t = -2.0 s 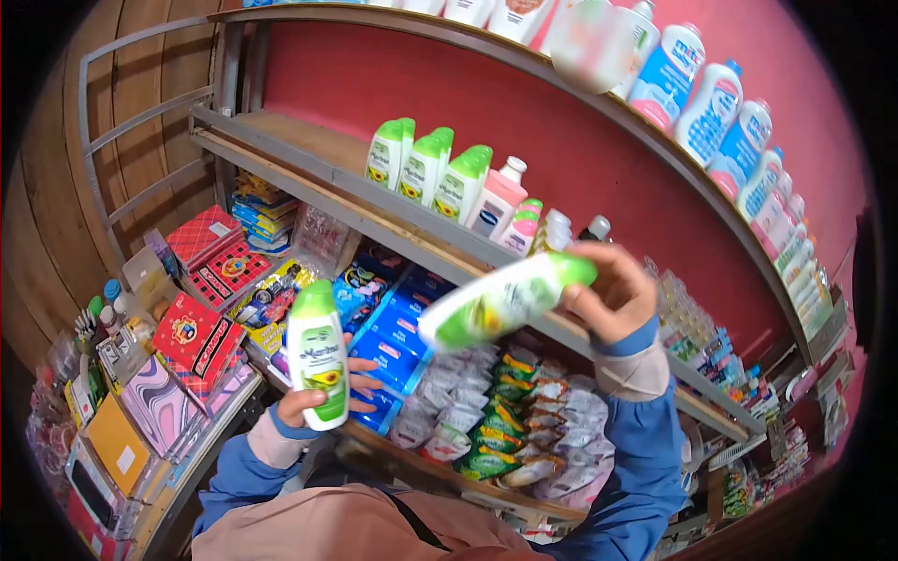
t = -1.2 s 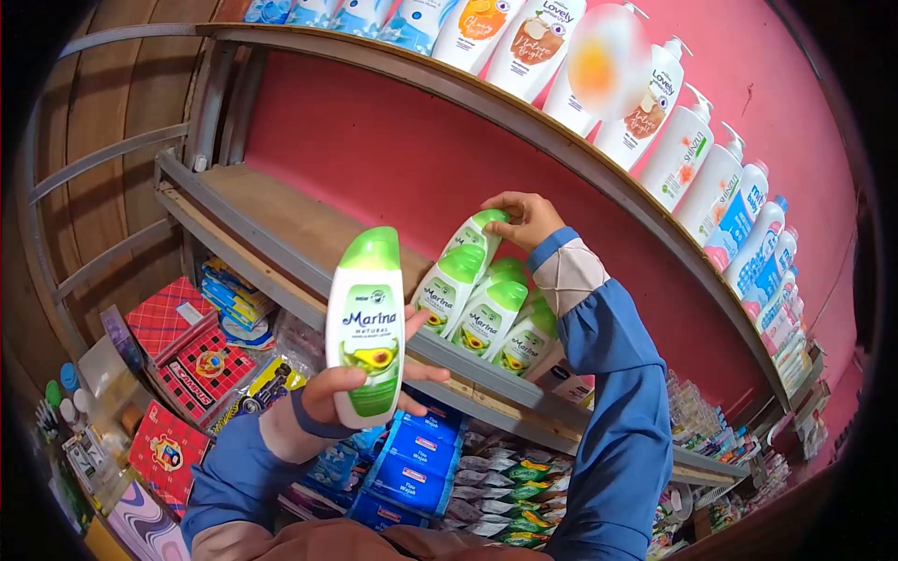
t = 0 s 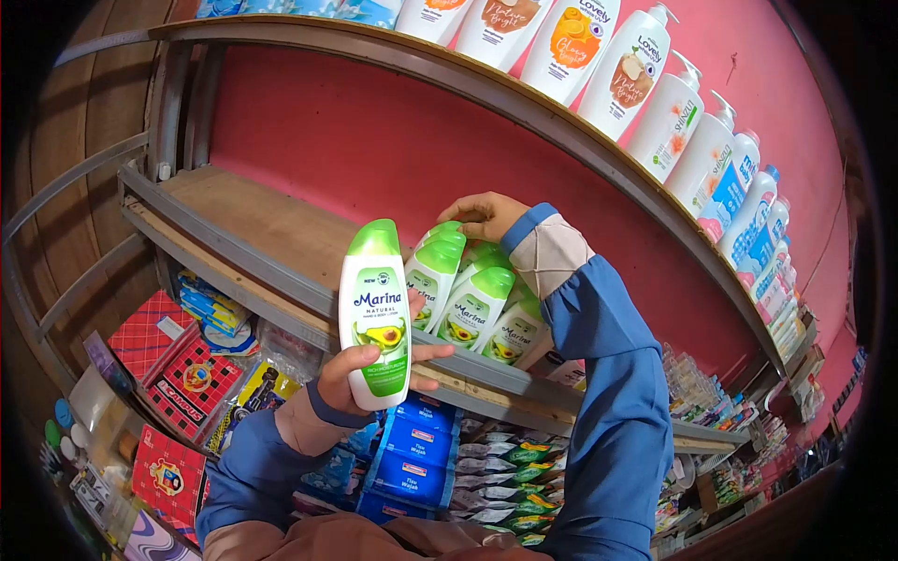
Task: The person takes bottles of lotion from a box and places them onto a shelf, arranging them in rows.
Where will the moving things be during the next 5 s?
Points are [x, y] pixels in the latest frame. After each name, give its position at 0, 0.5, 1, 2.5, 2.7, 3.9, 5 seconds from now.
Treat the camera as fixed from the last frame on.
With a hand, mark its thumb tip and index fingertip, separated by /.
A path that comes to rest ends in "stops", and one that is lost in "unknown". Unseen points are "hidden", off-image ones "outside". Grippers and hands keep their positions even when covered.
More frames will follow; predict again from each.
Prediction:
white Marina lotion bottle with green cap: [376, 316] [361, 303] [345, 302] [342, 305] [340, 305] [430, 228] [485, 231]
left hand: [375, 352]/[410, 292] [360, 344]/[399, 276] [343, 337]/[379, 274] [342, 336]/[378, 280] [343, 337]/[380, 280] [423, 267]/[453, 234] [412, 303]/[428, 212]
right hand: [461, 233]/[440, 223] [457, 229]/[434, 216] [468, 229]/[440, 204] [455, 265]/[421, 240] [454, 268]/[420, 239] [474, 196]/[444, 136] [492, 233]/[488, 212]

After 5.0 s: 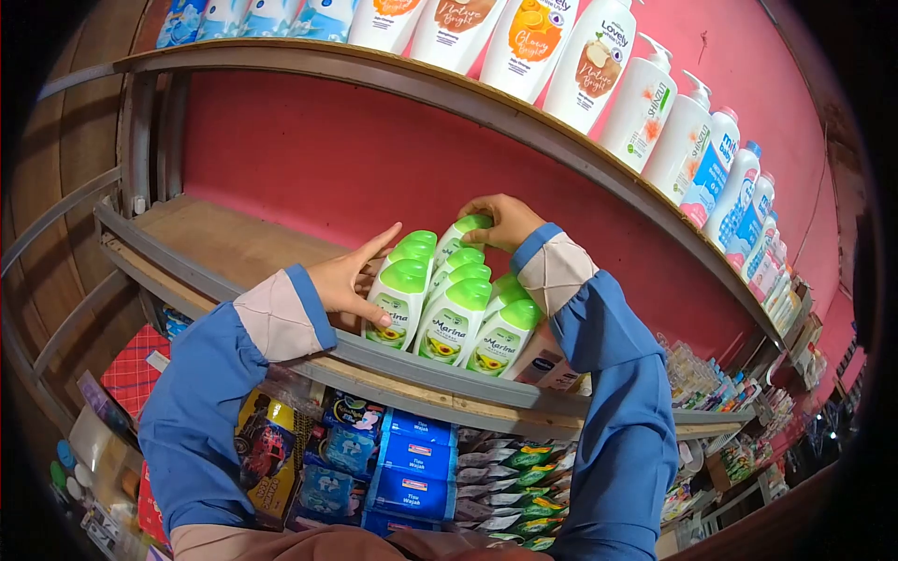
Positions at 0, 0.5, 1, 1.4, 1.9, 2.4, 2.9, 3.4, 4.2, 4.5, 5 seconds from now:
white Marina lotion bottle with green cap: [459, 240] [425, 231] stops
left hand: [387, 323]/[397, 227] [382, 324]/[393, 232] [384, 326]/[396, 234] [384, 329]/[396, 237] [384, 331]/[398, 238] [382, 331]/[396, 240] [384, 331]/[398, 240] [382, 330]/[391, 238] [498, 427]/[545, 377] [497, 423]/[541, 368] [494, 432]/[541, 381]
right hand: [466, 241]/[461, 220] [429, 234]/[419, 226] [459, 235]/[442, 227] [465, 253]/[449, 252] [475, 261]/[455, 255] [478, 263]/[459, 258] [480, 263]/[461, 257] [498, 253]/[487, 227] [525, 281]/[508, 272] [526, 283]/[508, 274] [540, 272]/[523, 254]

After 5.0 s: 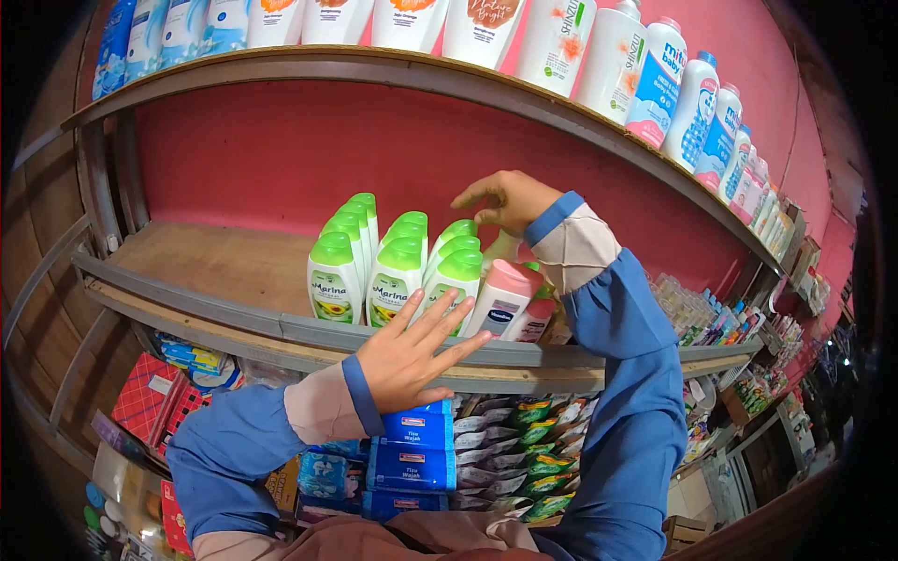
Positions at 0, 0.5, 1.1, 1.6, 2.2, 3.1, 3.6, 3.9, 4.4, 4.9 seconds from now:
left hand: [450, 394]/[488, 334] [470, 515]/[476, 481] outside unknown
right hand: [478, 220]/[456, 204] [592, 448]/[591, 430] outside unknown

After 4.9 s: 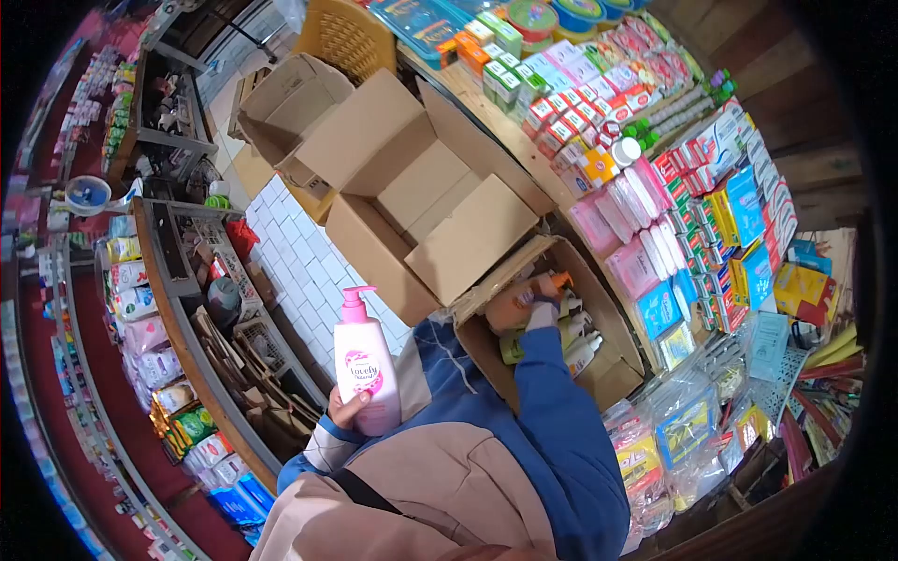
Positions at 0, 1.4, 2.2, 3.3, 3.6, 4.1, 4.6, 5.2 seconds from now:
pink Lovely pump bottle: [365, 367] [201, 509] outside outside outside outside outside outside
orange Lovely pump bottle: [522, 302] [173, 466] outside outside stops
left hand: [365, 396]/[368, 374] [205, 503]/[205, 501] outside outside outside outside outside outside
right hand: [533, 274]/[550, 272] [173, 472]/[164, 472] unknown

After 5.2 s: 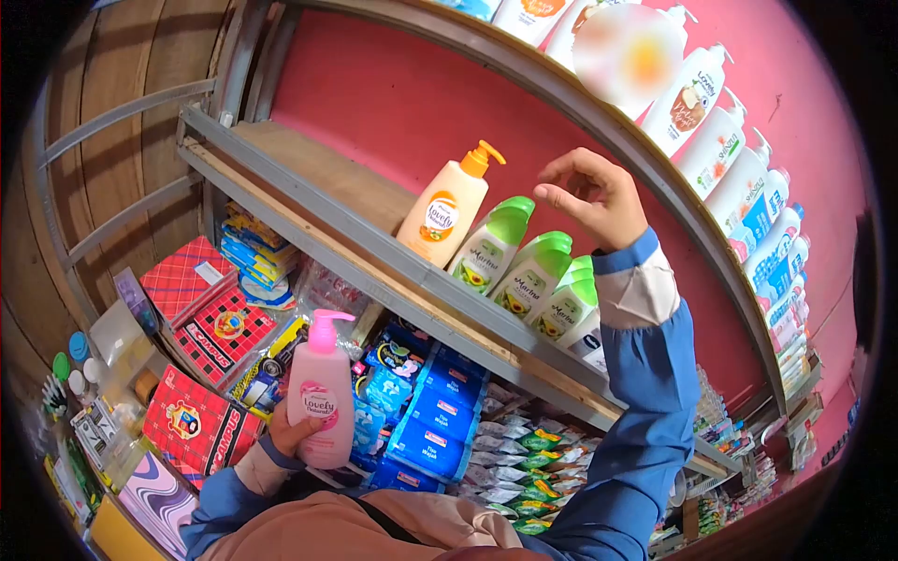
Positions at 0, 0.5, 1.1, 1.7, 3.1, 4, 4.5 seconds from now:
pink Lovely pump bottle: [320, 396] [441, 123] [462, 151] [484, 152] [538, 204] hidden hidden
left hand: [319, 423]/[323, 390] [424, 173]/[419, 112] [438, 238]/[420, 140] [431, 247]/[428, 159] outside unknown
right hand: [541, 197]/[545, 180] [515, 107]/[510, 53] [485, 139]/[488, 125] [482, 168]/[475, 152] outside unknown

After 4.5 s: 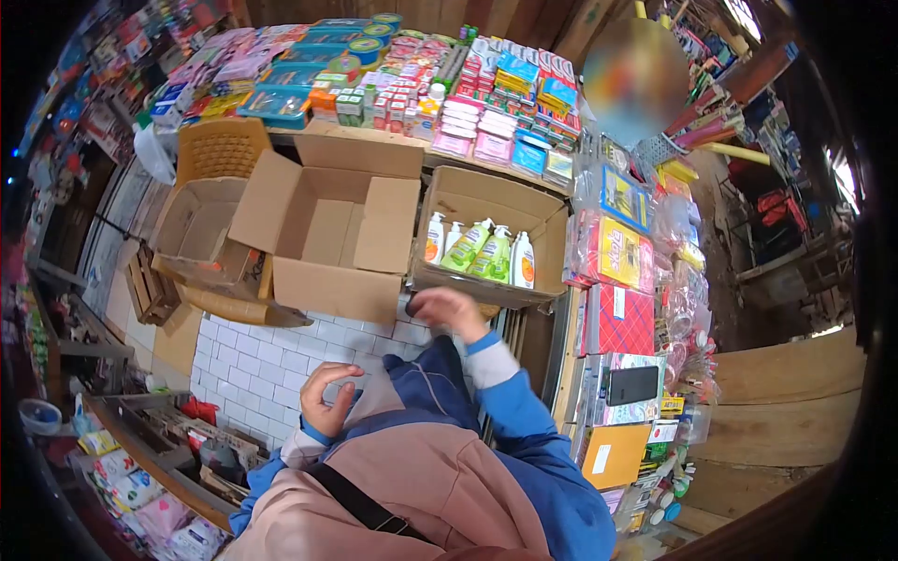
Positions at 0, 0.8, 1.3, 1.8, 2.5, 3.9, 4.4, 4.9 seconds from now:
green Lovely pump bottle: [491, 257] [491, 257] [486, 261] [457, 189] [415, 287] outside outside outside
green Lovely pump bottle: [466, 247] [466, 247] [466, 247] [466, 247] [458, 255] outside outside hidden
left hand: [351, 383]/[352, 372] [438, 223]/[437, 214] [446, 206]/[447, 197] [475, 204]/[450, 182] [432, 267]/[409, 267] outside outside outside
right hand: [431, 303]/[420, 299] [447, 253]/[449, 245] [492, 242]/[506, 242] [489, 170]/[479, 159] [459, 240]/[463, 244] outside/[179, 559] unknown

